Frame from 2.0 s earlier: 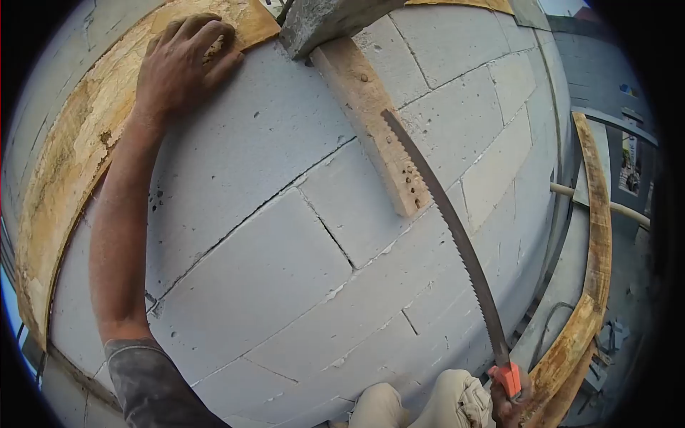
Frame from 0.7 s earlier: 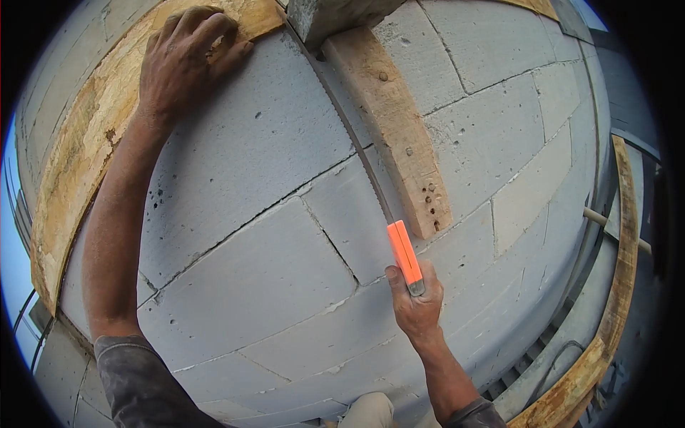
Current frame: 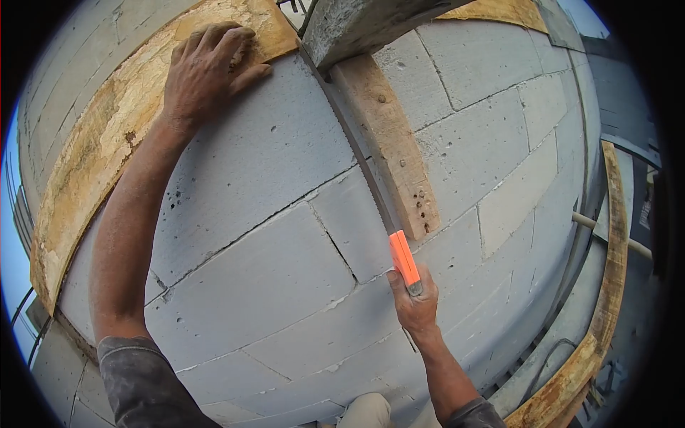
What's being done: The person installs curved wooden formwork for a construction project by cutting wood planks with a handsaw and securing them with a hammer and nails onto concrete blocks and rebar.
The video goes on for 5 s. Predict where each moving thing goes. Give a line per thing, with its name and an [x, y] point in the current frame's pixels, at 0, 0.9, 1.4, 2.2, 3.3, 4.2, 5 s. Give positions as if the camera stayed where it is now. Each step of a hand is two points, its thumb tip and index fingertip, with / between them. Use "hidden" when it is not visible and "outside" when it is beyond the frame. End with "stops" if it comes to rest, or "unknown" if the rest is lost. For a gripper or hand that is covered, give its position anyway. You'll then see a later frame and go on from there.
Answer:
handsaw with orange handle: [369, 182] [367, 161] [365, 122] [361, 104] [324, 69] [308, 42] [307, 64]
wide weathered plywood plank: [107, 126] [90, 124] [67, 134] [55, 140] [51, 133] [52, 126] [49, 133]
left hand: [262, 67]/[248, 32] [242, 43]/[241, 14] [225, 10]/outside outside outside outside outside
right hand: [389, 273]/[400, 272] [387, 264]/[399, 262] [386, 237]/[399, 235] [391, 215]/[413, 222] [347, 167]/[369, 173] [334, 127]/[358, 137] [325, 167]/[354, 159]

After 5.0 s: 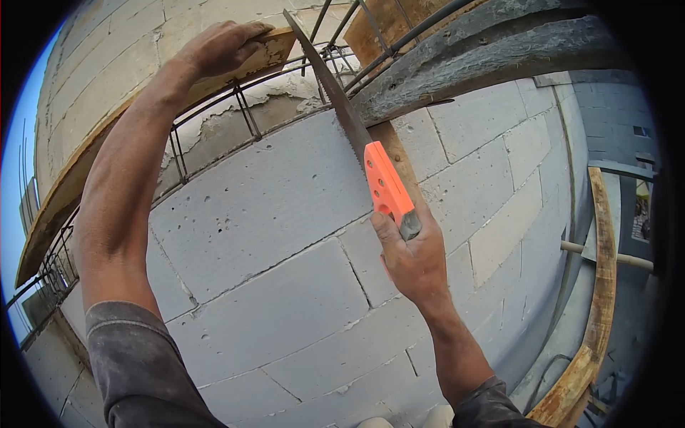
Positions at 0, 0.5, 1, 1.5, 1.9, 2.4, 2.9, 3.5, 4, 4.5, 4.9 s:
handsaw with orange handle: [359, 136] [335, 90] [343, 96] [316, 65] [315, 60] [328, 86] [317, 64] [316, 61] [323, 64] [322, 63] [330, 60]
left hand: [255, 41]/[267, 29] [251, 21]/[253, 10] [251, 24]/[231, 25] [248, 24]/[230, 26] [247, 26]/[230, 28] [244, 26]/[229, 28] [245, 27]/[231, 27] [245, 27]/[230, 28] [245, 26]/[230, 28] [249, 28]/[234, 30] [251, 29]/[233, 30]
right hand: [371, 208]/[384, 204] [350, 159]/[369, 165] [364, 184]/[381, 162] [330, 127]/[350, 115] [329, 127]/[346, 115] [346, 157]/[363, 139] [330, 119]/[343, 117] [327, 116]/[347, 110] [339, 97]/[336, 104] [339, 127]/[352, 118] [349, 133]/[364, 116]

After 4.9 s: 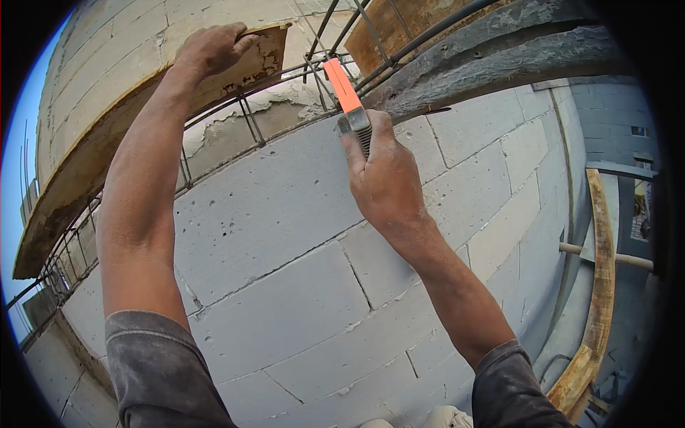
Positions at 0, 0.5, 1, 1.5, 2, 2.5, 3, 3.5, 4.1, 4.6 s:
handsaw with orange handle: [333, 71] [329, 89] [389, 112] [400, 144] [402, 147] [289, 83] [275, 96] [275, 93] [277, 87] [273, 105]
wide weathered plywood plank: [105, 137] [103, 139] [126, 142] [160, 147] [166, 163] [161, 167] [172, 162] [176, 149] [185, 136] [183, 146]
left hand: [255, 37]/[237, 38] [254, 39]/[238, 40] [264, 76]/[256, 65] [285, 135]/[289, 110] [293, 137]/[308, 114] [290, 143]/[295, 126] [131, 243]/[150, 241] [113, 240]/[116, 228] [116, 228]/[119, 218] [116, 229]/[122, 219]
right hand: [351, 140]/[365, 125] [349, 162]/[367, 137] [402, 217]/[422, 187] [411, 239]/[425, 217] [410, 239]/[426, 214] [305, 136]/[318, 111] [293, 150]/[310, 131] [294, 152]/[308, 126] [304, 138]/[308, 121] [307, 145]/[306, 134]

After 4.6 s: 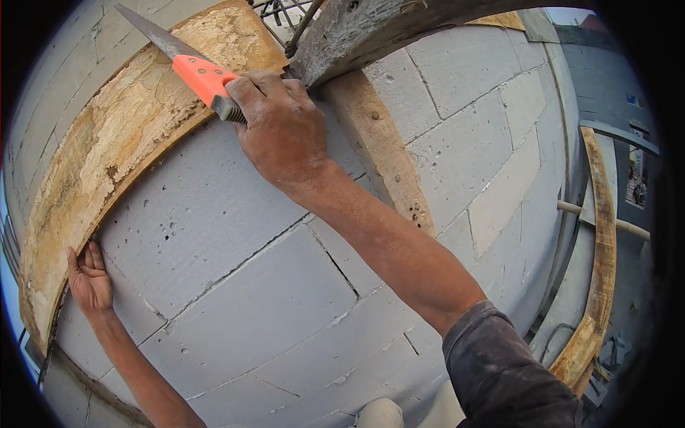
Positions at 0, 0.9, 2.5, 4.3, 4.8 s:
handsaw with orange handle: [187, 62] [126, 99] [125, 124] [534, 394] [490, 394]
wide weathered plywood plank: [102, 144] [79, 197] [109, 146] hidden hidden
left hand: [69, 252]/[74, 239] [71, 250]/[90, 258] [78, 245]/[54, 215] [290, 301]/[282, 281] unknown
right hand: [243, 105]/[239, 90] [245, 89]/[266, 56] [207, 178]/[222, 152] [506, 423]/[512, 424] unknown

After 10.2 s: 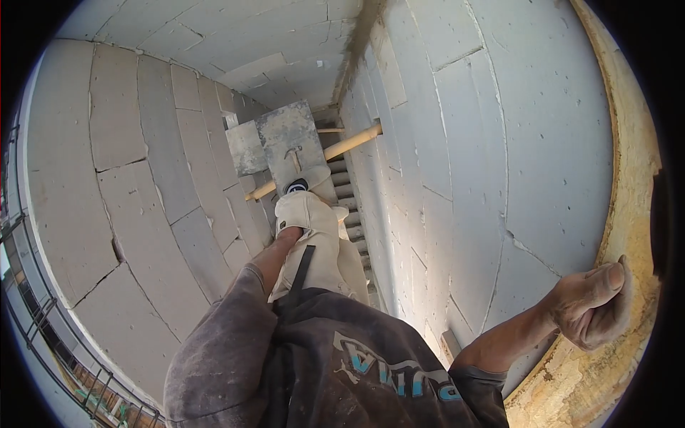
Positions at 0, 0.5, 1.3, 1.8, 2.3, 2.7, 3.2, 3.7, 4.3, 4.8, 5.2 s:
wide weathered plywood plank: [632, 230] [648, 260] [621, 255] [638, 223] [650, 195] hidden hidden hidden hidden hidden hidden
claw hammer with wooden handle: [295, 159] [295, 159] [295, 159] [295, 161] [295, 163] [311, 146] [602, 76] [640, 182] [613, 272] [650, 262] hidden
left hand: [304, 226]/[298, 222] [297, 244]/[296, 242] [286, 193]/[289, 188] unknown
right hand: [620, 272]/[623, 265] [618, 276]/[625, 261] [625, 285]/[614, 280] unknown

